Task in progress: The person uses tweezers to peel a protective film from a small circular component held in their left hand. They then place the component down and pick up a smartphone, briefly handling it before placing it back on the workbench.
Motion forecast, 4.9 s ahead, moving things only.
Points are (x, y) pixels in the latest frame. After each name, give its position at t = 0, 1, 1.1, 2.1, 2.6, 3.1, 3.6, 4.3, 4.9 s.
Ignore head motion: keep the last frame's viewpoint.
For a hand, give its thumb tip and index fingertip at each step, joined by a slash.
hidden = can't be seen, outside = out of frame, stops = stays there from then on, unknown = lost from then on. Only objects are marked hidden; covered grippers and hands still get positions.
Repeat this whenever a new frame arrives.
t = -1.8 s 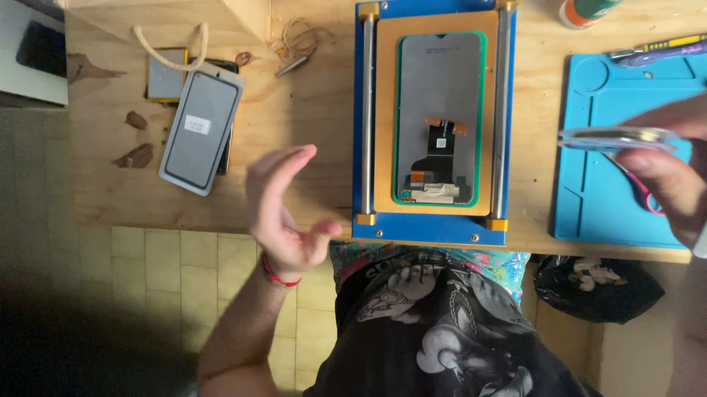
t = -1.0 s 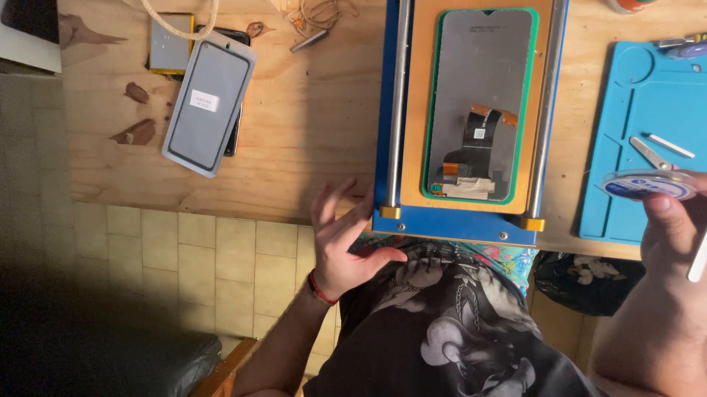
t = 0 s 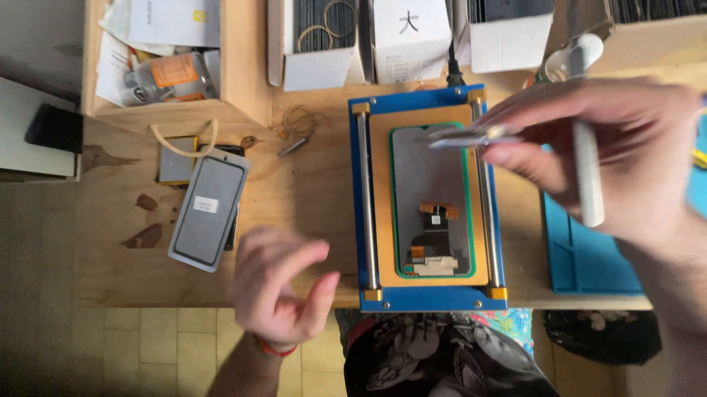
clear plastic wire spool: (475, 137) (434, 182) (435, 189) (448, 194) (447, 196) (446, 198) (446, 196) (448, 195) (452, 203)
slim metal tweezers-like blade tool: (583, 135) (573, 171) (558, 184) (551, 223) (549, 236) (543, 251) (550, 241) (539, 252) (575, 228)
left hand: (330, 274)/(324, 252) (435, 190)/(427, 172) (440, 195)/(431, 179) (445, 202)/(443, 186) (453, 200)/(449, 192) (449, 204)/(443, 188) (451, 201)/(446, 188) (447, 197)/(445, 196) (443, 206)/(446, 205)
right hand: (484, 160)/(497, 127) (559, 190)/(555, 174) (538, 199)/(545, 186) (524, 225)/(519, 230) (529, 236)/(542, 232) (528, 257)/(544, 249) (530, 244)/(541, 232) (543, 249)/(525, 236) (579, 239)/(571, 250)

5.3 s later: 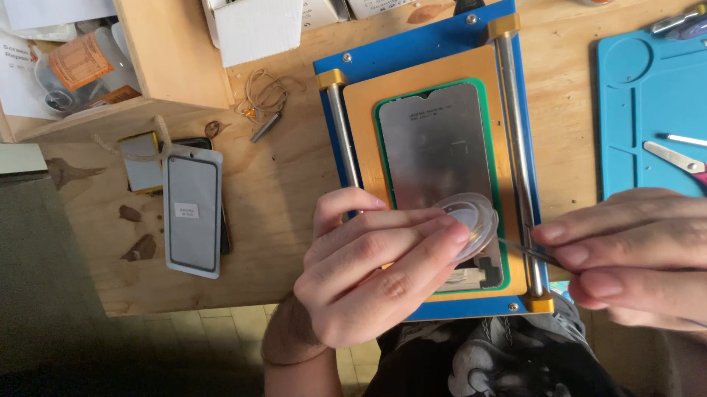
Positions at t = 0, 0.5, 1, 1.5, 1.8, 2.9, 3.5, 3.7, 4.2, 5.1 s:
clear plastic wire spool: (462, 226) (462, 227) (460, 229) (461, 228) (464, 227) (468, 232) (469, 229) (472, 230) (494, 203) (497, 210)
slim metal tweezers-like blade tool: (597, 278) (599, 278) (598, 280) (598, 281) (599, 288) (599, 286) (609, 212) (607, 202) (604, 143) (546, 136)
left hand: (456, 229)/(458, 232) (459, 225)/(463, 235) (457, 237)/(451, 234) (465, 235)/(448, 232) (465, 237)/(445, 230) (435, 229)/(439, 235) (439, 222)/(444, 240) (444, 227)/(446, 240) (468, 194)/(474, 214) (486, 196)/(501, 218)
right hand: (579, 300)/(587, 288) (581, 304)/(567, 276) (571, 297)/(566, 278) (562, 298)/(560, 272) (568, 306)/(557, 279) (561, 303)/(590, 297) (542, 245)/(545, 220) (554, 237)/(551, 214) (571, 172)/(563, 162) (540, 149)/(526, 142)

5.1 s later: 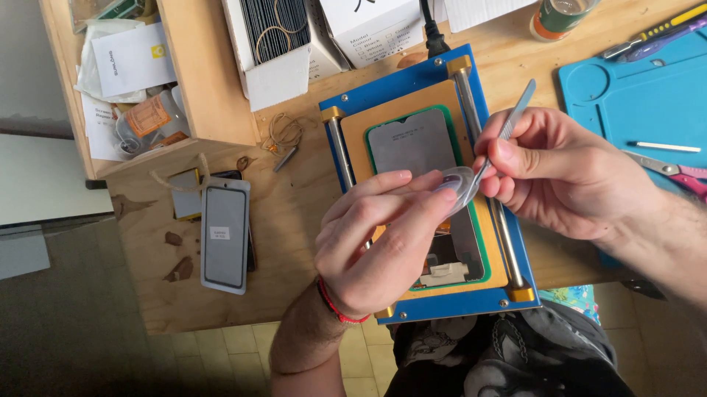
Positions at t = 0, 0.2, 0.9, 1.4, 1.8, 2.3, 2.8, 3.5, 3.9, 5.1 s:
clear plastic wire spool: (447, 192) (445, 188) (448, 190) (470, 205) (481, 207) (505, 193) (505, 183) (495, 192) (523, 210) (524, 180)
slim metal tweezers-like blade tool: (499, 141) (509, 129) (513, 145) (529, 143) (571, 150) (602, 176) (626, 198) (652, 220) (668, 234) (644, 303)
left hand: (442, 185)/(446, 195) (435, 187)/(435, 194) (439, 194)/(448, 198) (496, 231)/(463, 201) (487, 204)/(483, 189) (481, 213)/(498, 192) (461, 197)/(489, 192) (435, 184)/(468, 205) (474, 202)/(497, 212) (524, 209)/(508, 207)
right hand: (497, 152)/(484, 147) (507, 136)/(493, 131) (507, 161)/(495, 159) (521, 164)/(512, 156) (550, 175)/(548, 162) (570, 200)/(579, 176) (555, 205)/(568, 189) (634, 149)/(621, 173) (516, 202)/(528, 176) (541, 212)/(534, 188)

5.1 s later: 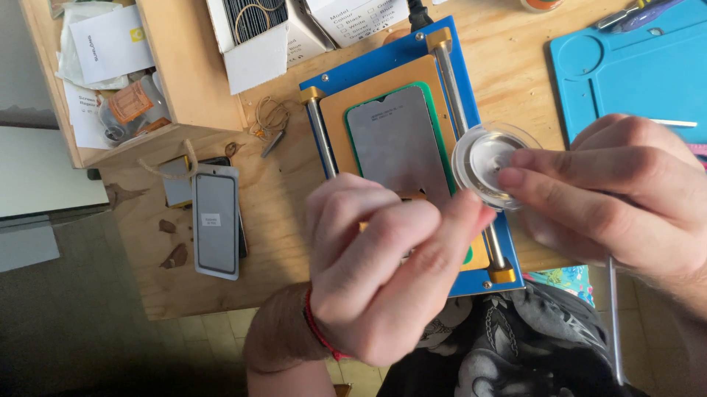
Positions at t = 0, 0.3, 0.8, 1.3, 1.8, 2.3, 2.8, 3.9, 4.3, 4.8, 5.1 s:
clear plastic wire spool: (497, 165) (484, 178) (437, 152) (419, 142) (428, 145) (435, 150) (445, 153) (449, 159) (486, 191) (490, 214) (491, 221)
slim metal tweezers-like blade tool: (613, 292) (631, 229) (663, 113) (576, 119) (566, 127) (524, 114) (537, 111) (608, 97) (633, 216) (654, 194) (667, 190)
left hand: (486, 196)/(468, 194) (492, 284)/(471, 253) (414, 154)/(421, 147) (400, 150)/(405, 143) (413, 153)/(414, 146) (414, 159)/(422, 148) (427, 180)/(436, 189) (436, 178)/(430, 174) (465, 231)/(471, 202) (468, 234)/(476, 218) (461, 239)/(468, 231)
right hand: (515, 198)/(506, 174) (511, 185)/(509, 170) outside/(621, 116) (534, 143)/(550, 113) (526, 143)/(538, 127) (517, 123)/(511, 115) (517, 126)/(515, 117) (692, 74)/(649, 79) (482, 216)/(489, 166) (491, 232)/(478, 200) (507, 232)/(489, 209)

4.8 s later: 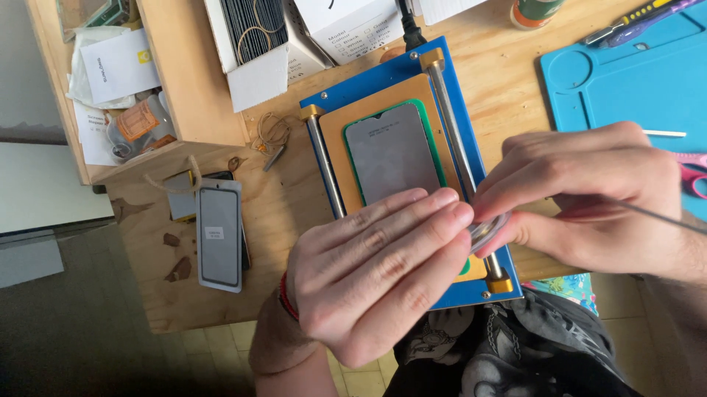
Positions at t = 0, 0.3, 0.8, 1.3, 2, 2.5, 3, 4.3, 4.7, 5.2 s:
clear plastic wire spool: (482, 229) (484, 236) (483, 205) (483, 203) (493, 205) (506, 203) (505, 205) (473, 205) (487, 198) (493, 201)
slim metal tweezers-like blade tool: (635, 210) (647, 206) (650, 217) (656, 247) hidden hidden hidden hidden hidden hidden
left hand: (461, 250)/(468, 234) (454, 255)/(461, 247) (425, 220)/(411, 263) (415, 198)/(433, 248) (423, 238)/(457, 260) (441, 213)/(457, 244) (449, 233)/(457, 232) (414, 230)/(449, 231) (414, 220)/(443, 223) (436, 181)/(451, 240)
right hand: (484, 247)/(471, 216) (499, 247)/(482, 224) (499, 219)/(495, 200) (507, 222)/(505, 202) (522, 228)/(526, 212) (534, 220)/(537, 213) (532, 226)/(536, 212) (509, 221)/(506, 216) (517, 214)/(525, 205) (523, 220)/(526, 202)

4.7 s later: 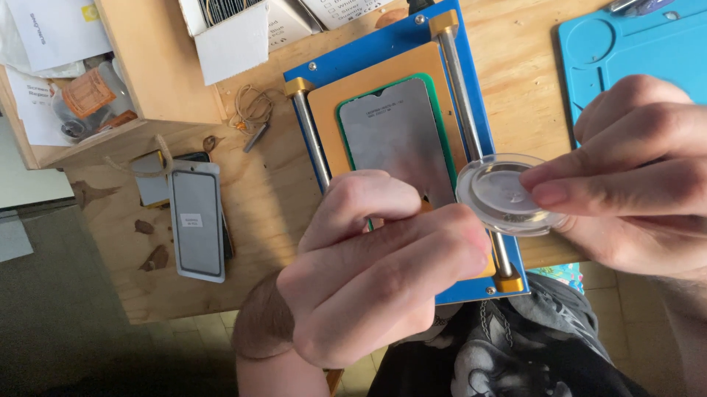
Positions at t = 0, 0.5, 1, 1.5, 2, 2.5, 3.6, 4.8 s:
clear plastic wire spool: (511, 195) (516, 198) (515, 193) (528, 181) (462, 168) (456, 152) (471, 170) (476, 177)
slim metal tweezers-like blade tool: hidden hidden hidden outside (694, 125) (664, 186) (621, 214) (618, 210)
left hand: (431, 230)/(468, 234) (456, 178)/(482, 259) (450, 232)/(484, 248) (482, 256)/(464, 154) (424, 145)/(442, 162) (410, 125)/(431, 145) (425, 140)/(444, 165) (431, 138)/(427, 214)
right hand: (535, 208)/(546, 199) (540, 214)/(545, 195) (534, 211)/(545, 187) (556, 203)/(578, 174) (656, 115)/(633, 139) (681, 198)/(670, 165) (606, 236)/(599, 214) (647, 232)/(623, 217)

